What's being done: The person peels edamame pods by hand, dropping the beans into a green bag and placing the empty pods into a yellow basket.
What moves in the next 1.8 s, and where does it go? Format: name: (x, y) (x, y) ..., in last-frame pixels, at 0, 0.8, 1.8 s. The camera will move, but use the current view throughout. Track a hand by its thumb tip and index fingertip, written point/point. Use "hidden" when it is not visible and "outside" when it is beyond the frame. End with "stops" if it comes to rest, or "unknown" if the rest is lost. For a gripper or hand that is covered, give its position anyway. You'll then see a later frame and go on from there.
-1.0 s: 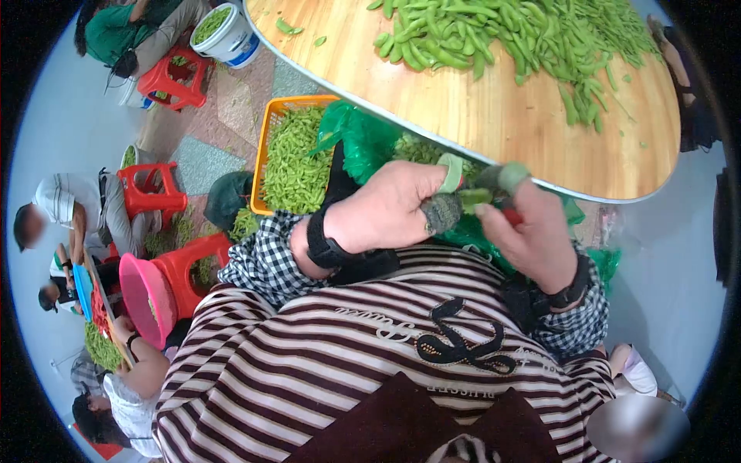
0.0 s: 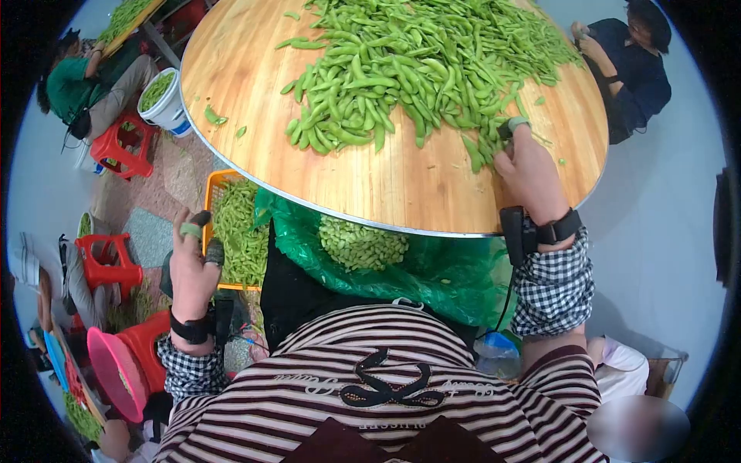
green edamame pod: hidden (404, 212) (405, 229)
small red-handled knife: hidden (438, 270) (422, 288)
left hand: (208, 245)/(203, 215) (392, 242)/(401, 237) (374, 243)/(390, 243)
right hand: (504, 149)/(513, 138) (428, 229)/(412, 212) (410, 243)/(398, 230)

